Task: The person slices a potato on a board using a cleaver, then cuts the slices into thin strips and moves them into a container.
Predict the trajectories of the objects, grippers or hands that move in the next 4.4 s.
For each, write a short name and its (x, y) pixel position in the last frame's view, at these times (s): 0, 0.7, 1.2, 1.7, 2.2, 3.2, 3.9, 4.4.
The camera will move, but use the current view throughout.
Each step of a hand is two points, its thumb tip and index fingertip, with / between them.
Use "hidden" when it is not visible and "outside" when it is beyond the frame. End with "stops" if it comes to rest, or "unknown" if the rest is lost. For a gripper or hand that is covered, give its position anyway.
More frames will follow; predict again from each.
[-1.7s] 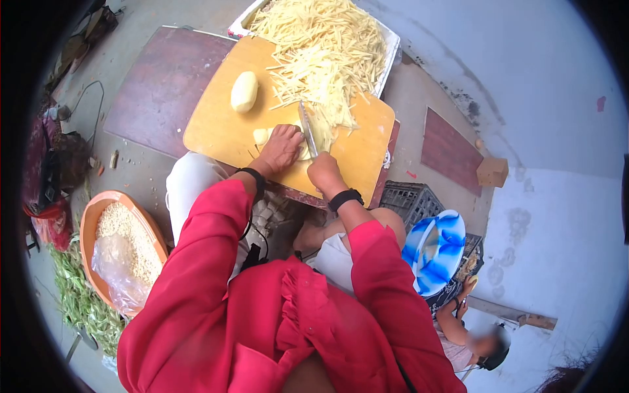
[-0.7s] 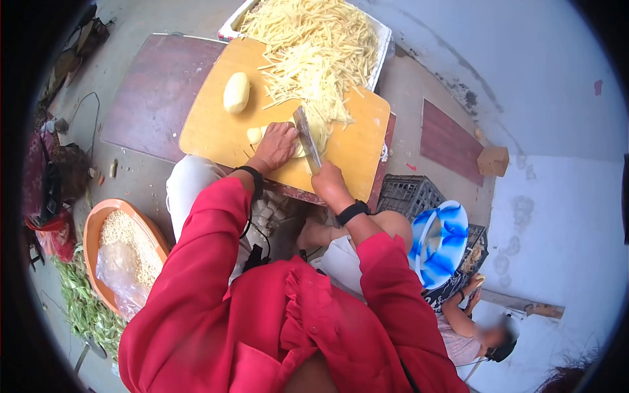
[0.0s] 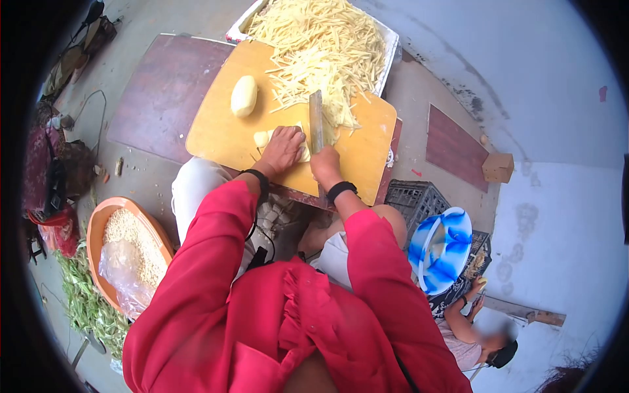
steel cleaver with wooden handle: (316, 122) (310, 139) (323, 121) (313, 142) (307, 127) (311, 141) (303, 126) (313, 117)
right hand: (318, 154)/(320, 153) (320, 175)/(320, 177) (317, 154)/(318, 155) (321, 177)/(323, 177) (311, 160)/(311, 165) (317, 179)/(318, 179) (301, 149)/(309, 152) (309, 148)/(313, 150)

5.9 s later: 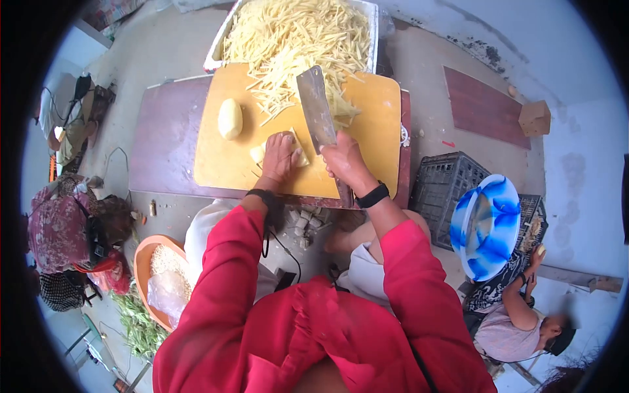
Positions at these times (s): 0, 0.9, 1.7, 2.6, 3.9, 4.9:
steel cleaver with wooden handle: (316, 108) (314, 95) (368, 91) (325, 83) (329, 88) (322, 74)
bunch of thin potato strips: (338, 106) (285, 72) (311, 85) (346, 79) (287, 74) (287, 74)
left hand: (299, 149)/(293, 140) (283, 80)/(325, 82) (297, 72)/(311, 79) (295, 46)/(318, 53) (319, 112)/(312, 99) (320, 102)/(325, 102)
right hand: (328, 148)/(330, 147) (318, 124)/(322, 131) (354, 115)/(362, 118) (328, 123)/(333, 122) (337, 104)/(328, 123) (361, 94)/(329, 115)

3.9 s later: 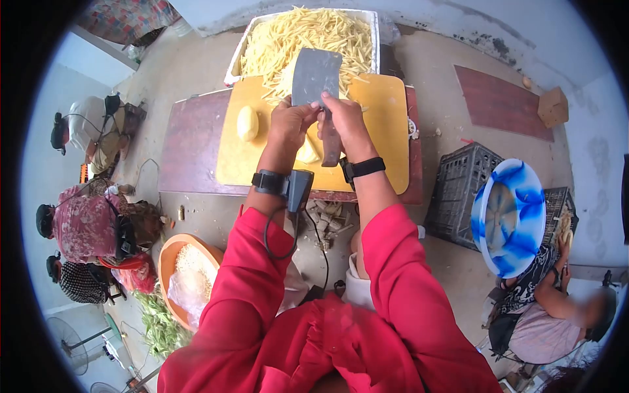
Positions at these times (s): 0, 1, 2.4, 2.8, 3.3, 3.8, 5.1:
steel cleaver with wooden handle: (316, 79) (308, 67) (314, 62) (347, 51) (341, 54) (313, 74) (312, 137)
bunch of thin potato strips: (289, 79) (289, 79) (289, 79) (309, 81) (297, 79) (297, 79) hidden
left hand: (313, 102)/(308, 93) (312, 93)/(317, 93) (321, 94)/(326, 98) (300, 67)/(300, 75) (277, 67)/(283, 54) (282, 84)/(283, 86) (289, 153)/(282, 142)
right hand: (325, 91)/(320, 109) (345, 79)/(317, 100) (325, 68)/(318, 90) (334, 72)/(340, 75) (328, 81)/(336, 82) (320, 110)/(330, 103) (327, 170)/(330, 169)

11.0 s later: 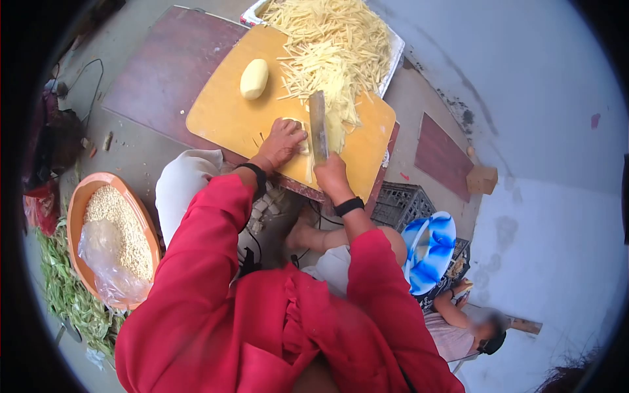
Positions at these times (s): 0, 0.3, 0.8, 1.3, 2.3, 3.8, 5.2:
right hand: (319, 164)/(324, 161) (317, 172)/(320, 169) (310, 151)/(315, 150) (311, 169)/(313, 167) (306, 149)/(314, 148) (317, 171)/(320, 168) (314, 149)/(318, 147)

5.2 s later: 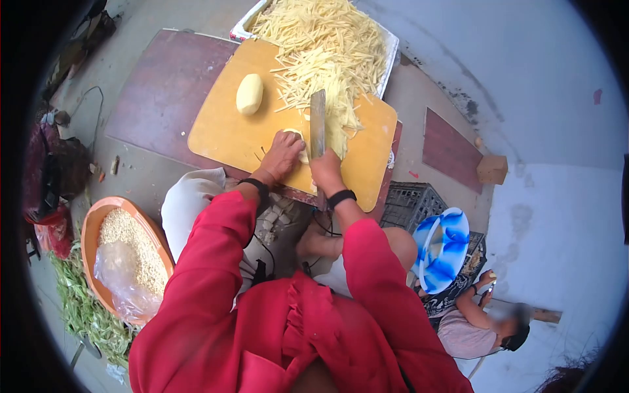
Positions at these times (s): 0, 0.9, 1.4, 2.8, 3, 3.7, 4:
steel cleaver with wooden handle: (317, 124) (308, 132) (313, 151) (303, 128) (308, 128) (310, 130) (316, 141)
right hand: (316, 158)/(320, 155) (313, 167)/(315, 163) (321, 188)/(324, 184) (307, 163)/(311, 160) (312, 162)/(315, 158) (311, 166)/(316, 162) (319, 179)/(323, 176)

